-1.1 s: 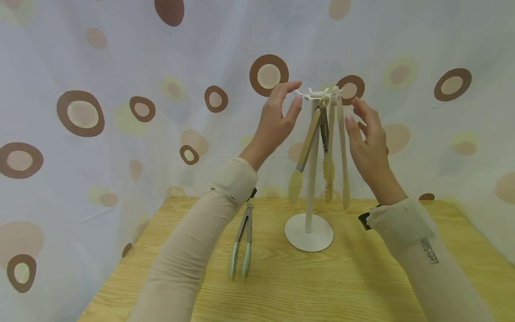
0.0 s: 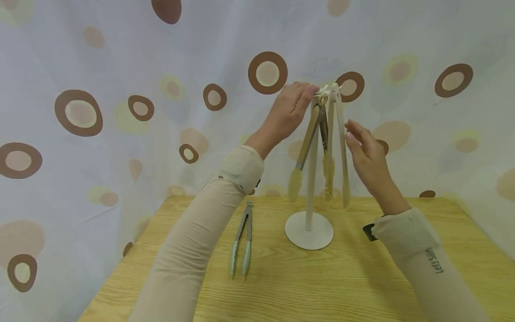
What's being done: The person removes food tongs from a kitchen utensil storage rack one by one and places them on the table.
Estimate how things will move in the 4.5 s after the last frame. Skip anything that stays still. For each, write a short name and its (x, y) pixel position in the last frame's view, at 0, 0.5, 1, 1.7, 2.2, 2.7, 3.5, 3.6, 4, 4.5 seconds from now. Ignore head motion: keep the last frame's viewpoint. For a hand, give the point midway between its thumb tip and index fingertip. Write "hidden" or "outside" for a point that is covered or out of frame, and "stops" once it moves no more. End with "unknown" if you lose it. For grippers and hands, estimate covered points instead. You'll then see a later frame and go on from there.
cream plastic tongs: (340, 149) (340, 149) (338, 149) (341, 150) (344, 152) (345, 154) (346, 154) (346, 154) (347, 153) (354, 150)
right hand: (350, 129) (341, 141) (337, 143) (342, 145) (345, 149) (343, 152) (342, 156) (343, 156) (344, 155) (350, 153)

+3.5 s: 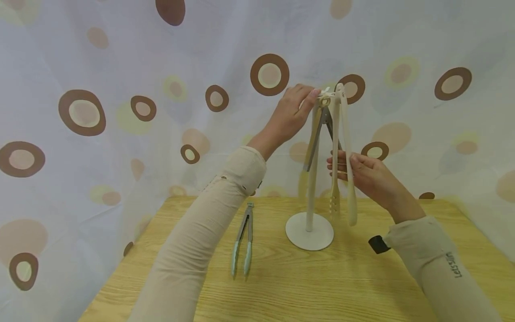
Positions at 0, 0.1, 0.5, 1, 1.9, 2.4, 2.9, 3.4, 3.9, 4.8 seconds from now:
cream plastic tongs: (347, 155) (347, 155) (348, 154) (355, 151) (377, 154) (376, 169) (371, 188) (365, 215) (362, 231) (358, 243)
right hand: (343, 157) (344, 157) (345, 157) (351, 155) (375, 152) (377, 164) (372, 179) (365, 202) (362, 222) (356, 234)

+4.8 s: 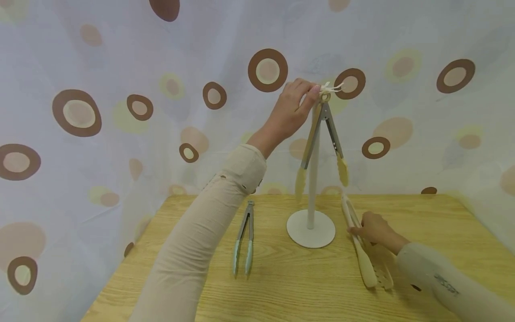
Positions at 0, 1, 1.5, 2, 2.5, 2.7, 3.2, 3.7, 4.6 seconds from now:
right hand: (358, 231) (354, 232) (355, 232) (357, 198) (350, 148) (339, 142) (322, 139) stops

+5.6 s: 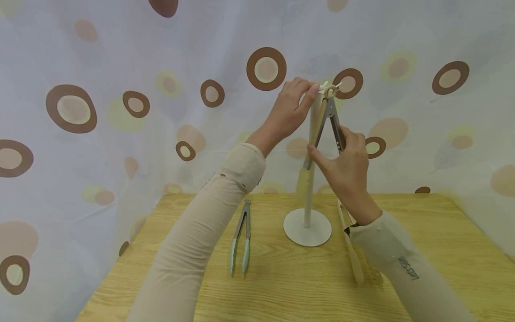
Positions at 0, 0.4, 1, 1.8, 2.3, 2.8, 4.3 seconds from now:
steel tongs with yellow tips: (327, 140) (337, 141) (364, 149) (399, 169) (412, 179) (417, 198) (408, 226)
right hand: (326, 139) (336, 142) (360, 150) (395, 166) (410, 176) (408, 195) (400, 222)

